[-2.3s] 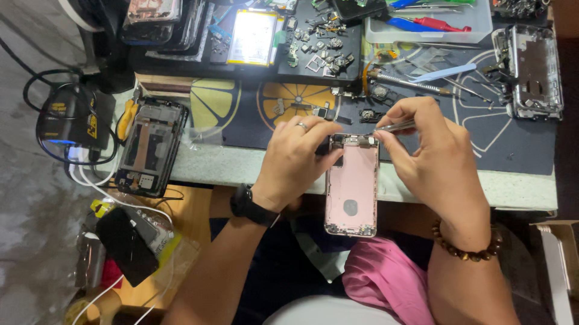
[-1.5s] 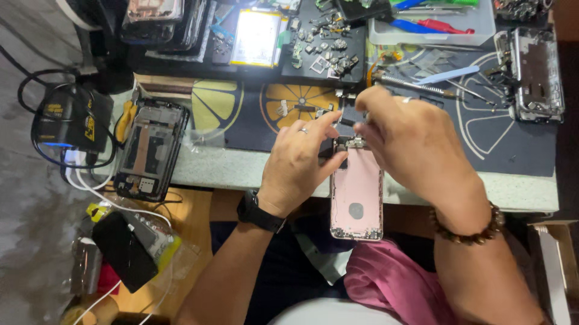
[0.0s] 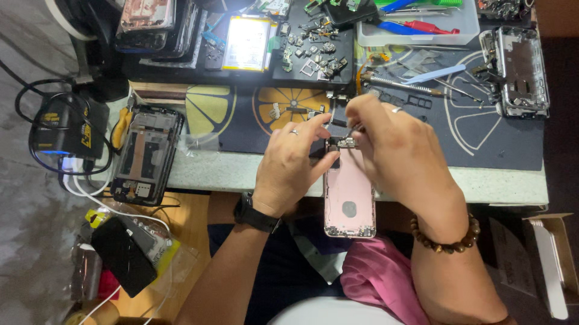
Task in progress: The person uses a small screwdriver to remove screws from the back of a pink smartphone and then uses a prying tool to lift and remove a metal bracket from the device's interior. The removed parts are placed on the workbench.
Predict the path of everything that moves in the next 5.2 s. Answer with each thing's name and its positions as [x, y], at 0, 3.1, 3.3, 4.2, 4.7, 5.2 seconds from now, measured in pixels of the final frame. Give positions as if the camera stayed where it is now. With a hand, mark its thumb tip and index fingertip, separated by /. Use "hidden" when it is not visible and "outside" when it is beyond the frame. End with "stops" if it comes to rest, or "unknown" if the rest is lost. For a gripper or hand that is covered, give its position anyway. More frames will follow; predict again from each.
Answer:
small screwdriver with red cap: [355, 126] [346, 148] [355, 148] [351, 145] stops
left hand: [334, 156]/[328, 114] [353, 149]/[345, 136] stops

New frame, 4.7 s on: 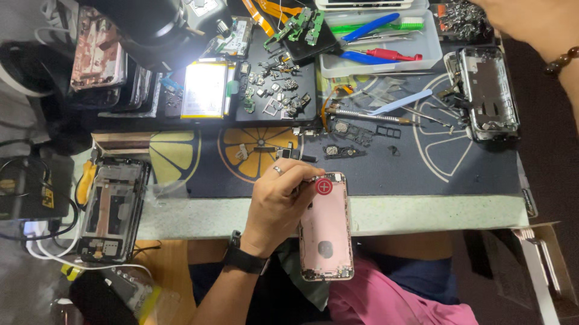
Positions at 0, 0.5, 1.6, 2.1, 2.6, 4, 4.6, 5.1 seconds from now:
small screwdriver with red cap: [318, 183] [319, 181] [325, 166] [338, 167] [363, 166] [378, 164] [382, 165] [423, 152]
left hand: [316, 183]/[317, 174] [319, 184]/[317, 176] [306, 186]/[307, 166] [310, 194]/[306, 186] [319, 188]/[310, 179] [339, 152]/[335, 148] [316, 209]/[298, 178] [316, 209]/[297, 177]

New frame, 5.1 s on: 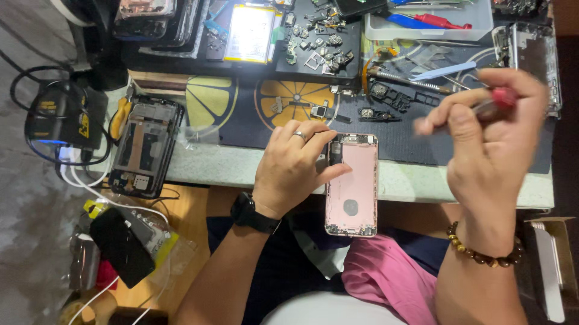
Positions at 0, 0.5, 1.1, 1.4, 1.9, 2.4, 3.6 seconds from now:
small screwdriver with red cap: [484, 107] [378, 142] [378, 139] [371, 149] [419, 128] [401, 96] [377, 139]
right hand: [445, 103]/[456, 87] [377, 150]/[364, 134] [369, 146]/[374, 134] [365, 151]/[370, 144] [407, 123]/[408, 117] [398, 94]/[396, 92] [369, 147]/[371, 135]

